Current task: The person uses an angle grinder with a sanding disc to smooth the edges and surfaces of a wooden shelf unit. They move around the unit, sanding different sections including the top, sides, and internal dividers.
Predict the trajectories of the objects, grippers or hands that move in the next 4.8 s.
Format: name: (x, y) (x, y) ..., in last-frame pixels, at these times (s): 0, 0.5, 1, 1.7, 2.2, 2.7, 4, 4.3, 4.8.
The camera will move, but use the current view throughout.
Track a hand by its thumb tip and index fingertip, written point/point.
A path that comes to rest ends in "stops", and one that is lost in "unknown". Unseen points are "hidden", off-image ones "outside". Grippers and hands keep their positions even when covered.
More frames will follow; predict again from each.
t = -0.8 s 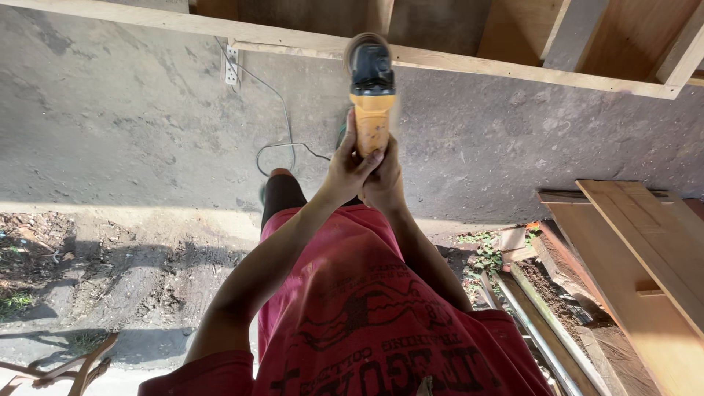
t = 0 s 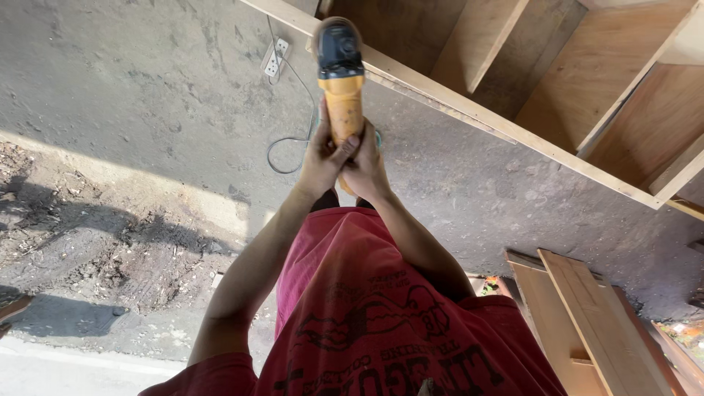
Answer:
yellow and black angle grinder: (341, 88) (289, 60) (437, 130) (525, 182) (512, 167) (463, 134) (539, 178) (551, 184) (617, 218)
left hand: (355, 139)/(323, 99) (309, 114)/(278, 80) (438, 178)/(416, 135) (518, 223)/(505, 179) (504, 210)/(488, 166) (467, 184)/(442, 143) (535, 219)/(508, 182) (554, 227)/(527, 189) (612, 255)/(593, 216)
right hand: (336, 152)/(352, 117) (300, 135)/(315, 92) (416, 177)/(444, 156) (497, 218)/(516, 204) (486, 205)/(506, 189) (449, 184)/(473, 164) (525, 219)/(553, 208) (536, 226)/(554, 208) (599, 252)/(616, 240)

